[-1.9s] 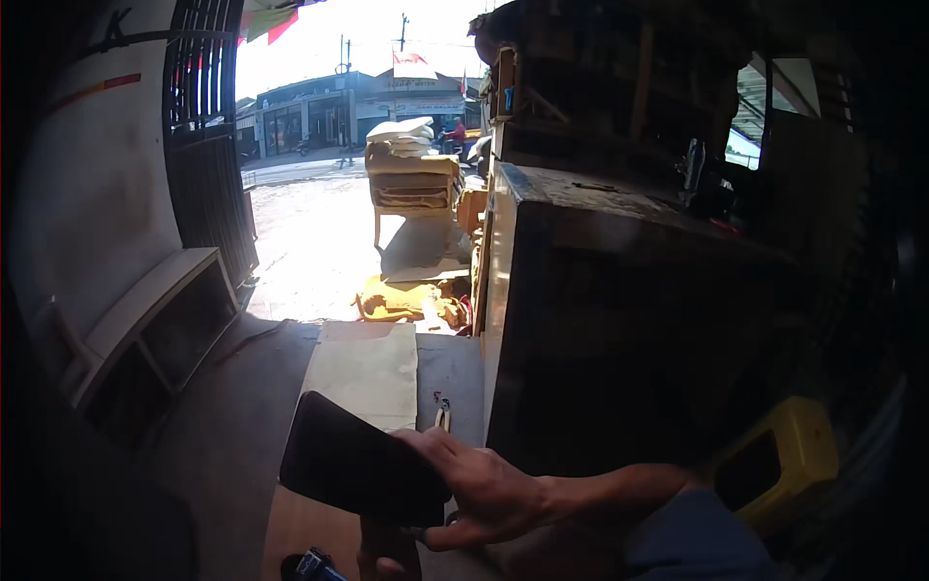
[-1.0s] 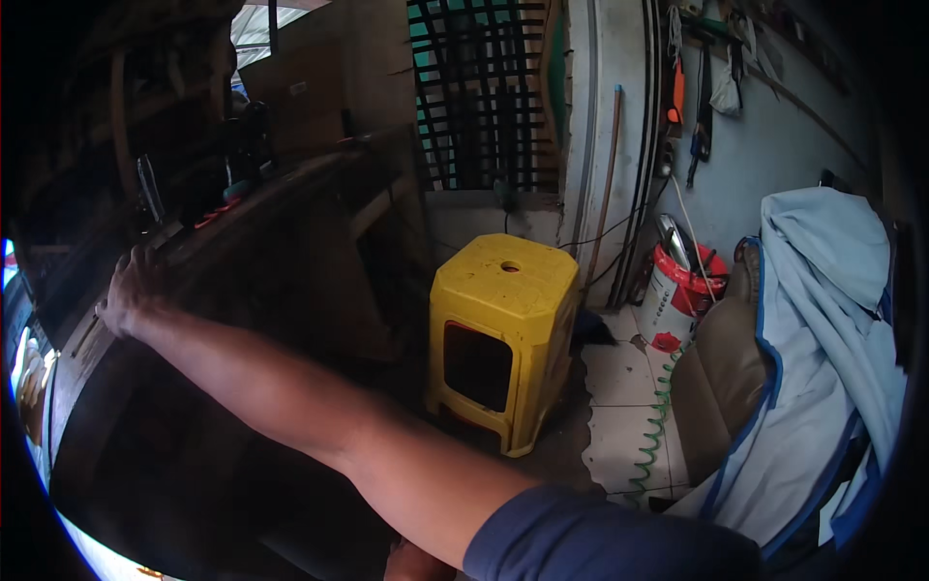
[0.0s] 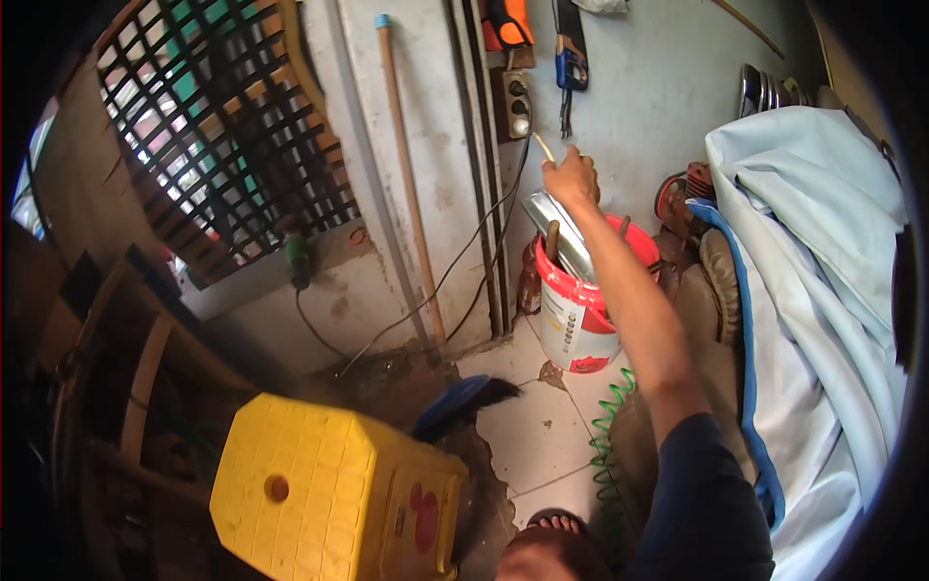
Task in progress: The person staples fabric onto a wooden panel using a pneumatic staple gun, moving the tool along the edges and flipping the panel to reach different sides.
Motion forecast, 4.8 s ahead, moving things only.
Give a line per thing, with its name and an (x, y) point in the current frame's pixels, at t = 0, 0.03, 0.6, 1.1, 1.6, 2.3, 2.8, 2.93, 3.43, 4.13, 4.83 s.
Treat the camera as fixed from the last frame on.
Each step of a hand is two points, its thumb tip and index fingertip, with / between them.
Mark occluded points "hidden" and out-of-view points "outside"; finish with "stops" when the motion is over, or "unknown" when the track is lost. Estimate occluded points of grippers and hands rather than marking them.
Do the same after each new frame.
white power plug with cord: (523, 126) (524, 129) (566, 107) (451, 381) hidden hidden hidden hidden hidden hidden hidden
yellow plastic stool: (334, 497) (334, 497) (334, 497) (334, 497) outside hidden hidden hidden hidden hidden hidden
left hand: outside outside/(394, 575) outside outside outside unknown
right hand: (548, 159)/(569, 151) (543, 162)/(565, 154) (586, 169)/(585, 163) (503, 377)/(492, 356) outside unknown

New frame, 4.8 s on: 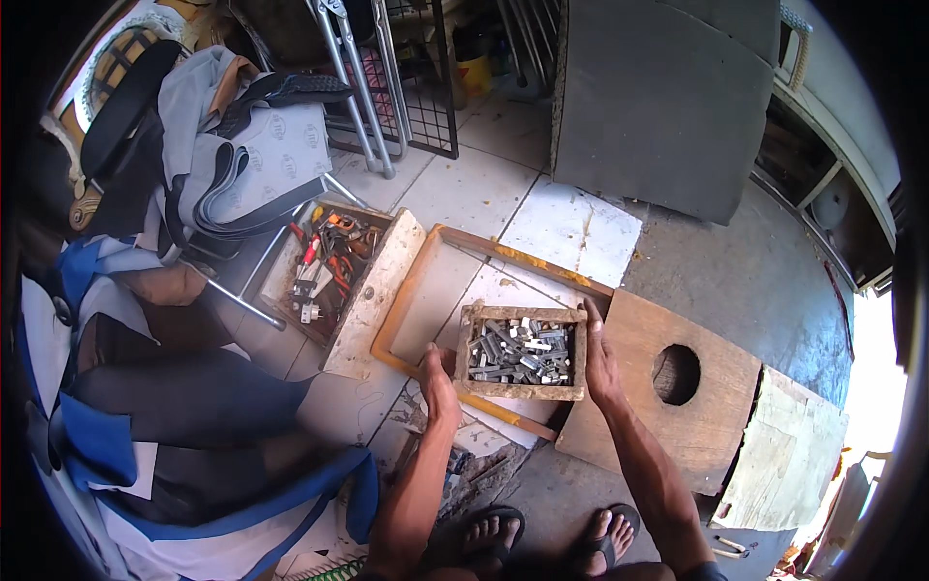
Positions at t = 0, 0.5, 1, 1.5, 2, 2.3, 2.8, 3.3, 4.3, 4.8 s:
blue pneumatic staple gun: (454, 468) (454, 468) (454, 468) (454, 468) (454, 468) (454, 468) (454, 468) (454, 468) (454, 468) (432, 469)
left hand: (433, 345)/(459, 345) (436, 324)/(458, 321) (438, 344)/(452, 336) (483, 371)/(472, 344) (482, 351)/(477, 341) (478, 347)/(473, 341) (486, 351)/(490, 326) (487, 368)/(481, 353) (473, 348)/(472, 344) (415, 450)/(398, 431)
right hand: (596, 324)/(589, 302) (588, 288)/(567, 291) (585, 306)/(566, 294) (539, 376)/(554, 335) (558, 364)/(568, 333) (602, 315)/(602, 300) (602, 339)/(601, 319) (556, 340)/(539, 326) (530, 362)/(519, 342) (569, 348)/(563, 332)

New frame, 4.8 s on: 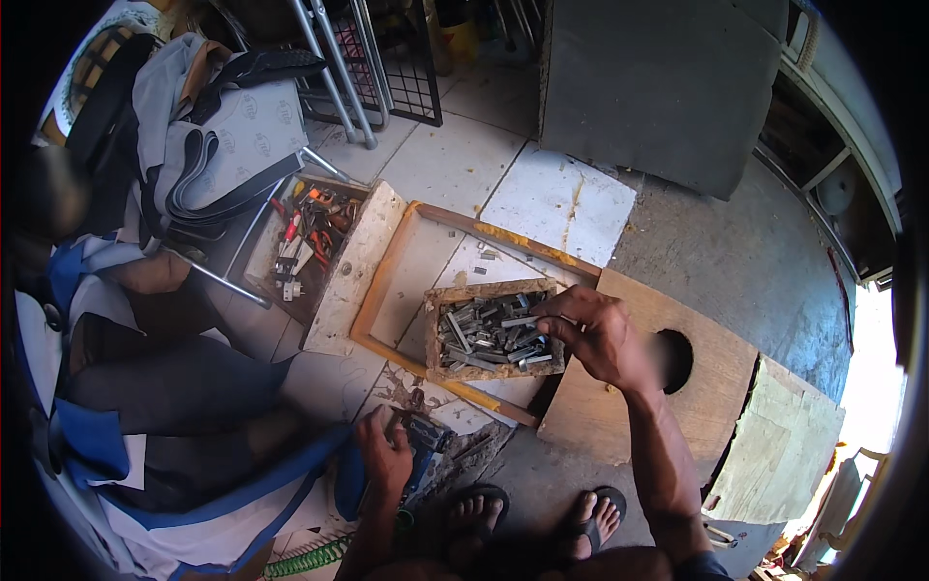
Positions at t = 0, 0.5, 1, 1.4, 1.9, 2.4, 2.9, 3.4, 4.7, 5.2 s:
blue pneumatic staple gun: (415, 447) (410, 448) (419, 463) (460, 485) (493, 474) (477, 483) (512, 473) (702, 427) (831, 515) (804, 530)
strip of metal staples: (520, 321) (567, 357) (503, 439) hidden hidden hidden hidden hidden hidden hidden
left hand: (400, 428)/(383, 409) (396, 465)/(370, 452) (395, 491)/(375, 476) (432, 515)/(413, 499) (454, 499)/(437, 482) (438, 511)/(422, 495) (464, 503)/(447, 483) (615, 501)/(621, 470) (796, 395)/(796, 384) (827, 431)/(829, 426)
right hand: (547, 328)/(541, 311) (577, 372)/(575, 352) (524, 443)/(514, 430) (514, 474)/(488, 463) (558, 429)/(554, 402) (494, 356)/(493, 343) (575, 421)/(572, 417) (702, 408)/(687, 403) (841, 505)/(835, 513) (808, 524)/(804, 529)

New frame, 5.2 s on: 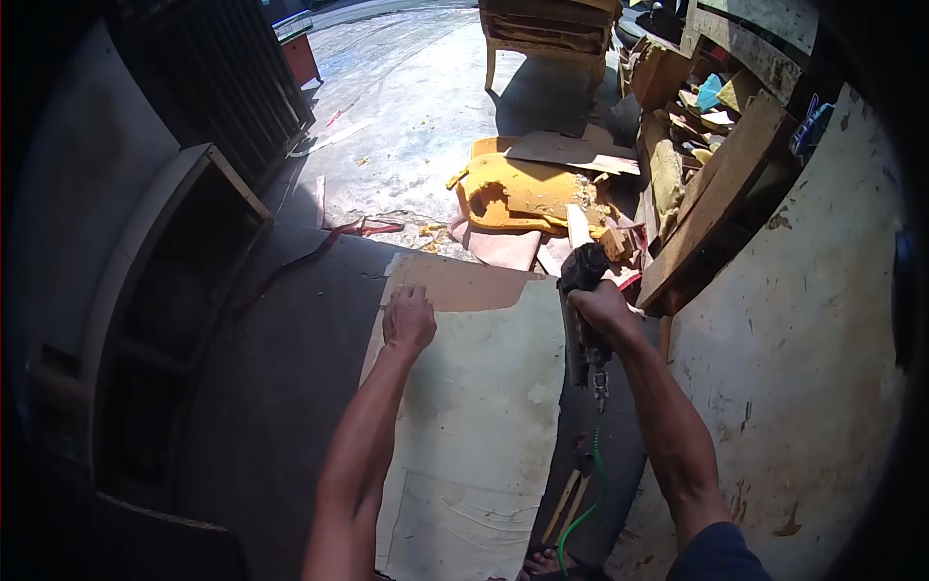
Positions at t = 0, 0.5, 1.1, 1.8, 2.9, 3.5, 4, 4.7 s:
blue pneumatic staple gun: (584, 305) (634, 351) (548, 287) (606, 317) (530, 279) (512, 274) (427, 257) (457, 263)
worn cream-faced panel: (464, 414) (467, 391) (464, 399) stops
left hand: (426, 303)/(422, 291) (501, 273)/(502, 269) (498, 274)/(499, 272) (498, 269)/(494, 269) (499, 270)/(493, 271) (414, 266)/(401, 265) (408, 269)/(403, 269) (405, 271)/(404, 269)
right hand: (573, 298)/(581, 308) (622, 350)/(626, 357) (538, 283)/(545, 291) (597, 314)/(602, 331) (524, 279)/(530, 293) (499, 272)/(511, 279) (411, 256)/(423, 258) (444, 265)/(463, 268)

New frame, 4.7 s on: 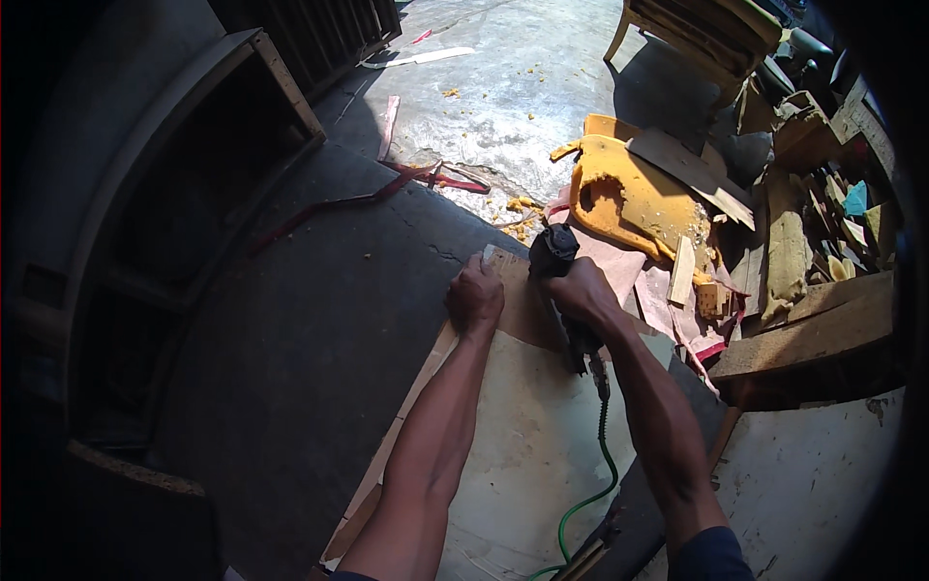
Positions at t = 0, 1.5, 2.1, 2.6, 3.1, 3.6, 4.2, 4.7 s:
blue pneumatic staple gun: (560, 283) (643, 321) (509, 299) (482, 331) (442, 392) (437, 425) (405, 488) (383, 526)
left hand: (485, 263)/(480, 256) (391, 398)/(386, 385) (413, 421)/(410, 408) (409, 423)/(404, 409) (394, 432)/(391, 416) (361, 507)/(360, 498) (343, 546)/(339, 536) (342, 539)/(340, 532)
right hand: (545, 283)/(563, 289) (635, 316)/(639, 328) (498, 303)/(493, 288) (472, 339)/(485, 335) (421, 396)/(448, 389) (423, 436)/(448, 430) (394, 498)/(419, 488) (368, 533)/(388, 522)

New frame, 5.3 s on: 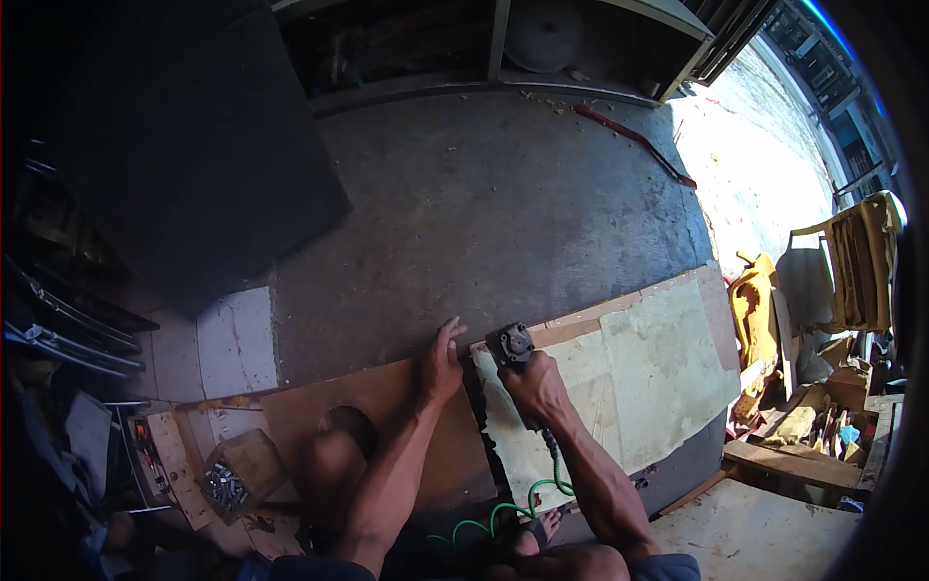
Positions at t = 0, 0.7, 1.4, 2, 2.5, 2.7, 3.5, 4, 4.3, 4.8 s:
blue pneumatic staple gun: (518, 366) (628, 421) (548, 461) (581, 450) (621, 424) (624, 425) (566, 420) (560, 421) (547, 415) (492, 315)
brown plywood panel with round hole: (377, 443) (377, 443) (377, 443) (377, 443) (377, 443) (377, 443) (383, 401) (392, 407) stops
left hand: (450, 337)/(455, 312) (505, 497)/(528, 468) (500, 440)/(524, 413) (499, 443)/(522, 410) (507, 433)/(516, 407) (507, 436)/(516, 410) (307, 408)/(272, 407) (317, 401)/(282, 402) (322, 397)/(285, 400) (327, 397)/(289, 398)
right hand: (506, 365)/(517, 367) (619, 421)/(620, 430) (540, 466)/(550, 464) (574, 454)/(581, 452) (617, 428)/(622, 430) (620, 429)/(625, 432) (558, 422)/(551, 411) (554, 426)/(549, 417) (543, 418)/(541, 416) (476, 309)/(491, 316)

